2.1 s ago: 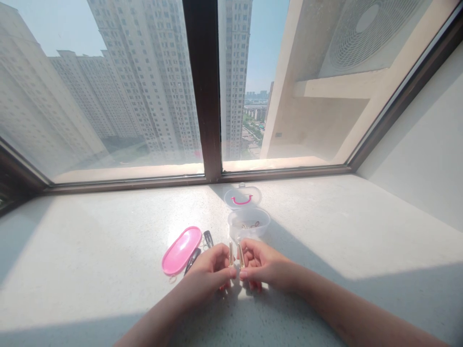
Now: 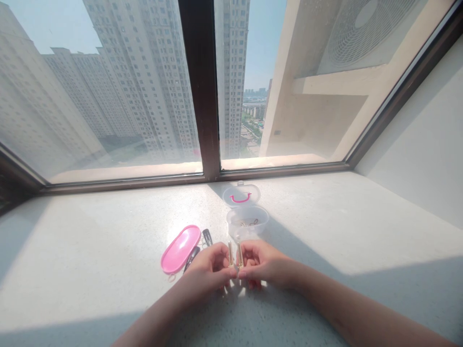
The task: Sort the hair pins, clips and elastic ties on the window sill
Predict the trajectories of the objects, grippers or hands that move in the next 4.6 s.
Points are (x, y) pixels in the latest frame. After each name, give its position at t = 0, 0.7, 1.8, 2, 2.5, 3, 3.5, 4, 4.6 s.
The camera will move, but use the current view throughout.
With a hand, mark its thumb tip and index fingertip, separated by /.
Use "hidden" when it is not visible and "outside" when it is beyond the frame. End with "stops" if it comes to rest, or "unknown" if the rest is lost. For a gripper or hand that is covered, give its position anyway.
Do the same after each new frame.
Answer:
left hand: (237, 273)/(230, 269) (236, 273)/(230, 269) (235, 263)/(234, 264) (237, 269)/(236, 266) (237, 275)/(235, 272) (237, 270)/(237, 269) (236, 270)/(234, 269) stops
right hand: (238, 279)/(236, 267) (240, 279)/(236, 267) (237, 267)/(240, 270) (241, 274)/(239, 273) (243, 279)/(240, 275) (240, 271)/(235, 269) (241, 273)/(240, 268) stops

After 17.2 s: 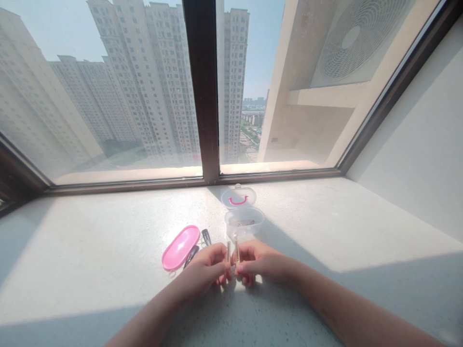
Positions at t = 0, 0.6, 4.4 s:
black snap hair clip: (206, 237) (206, 237) (238, 259)
left hand: (230, 267)/(231, 267) (232, 263)/(231, 262) outside

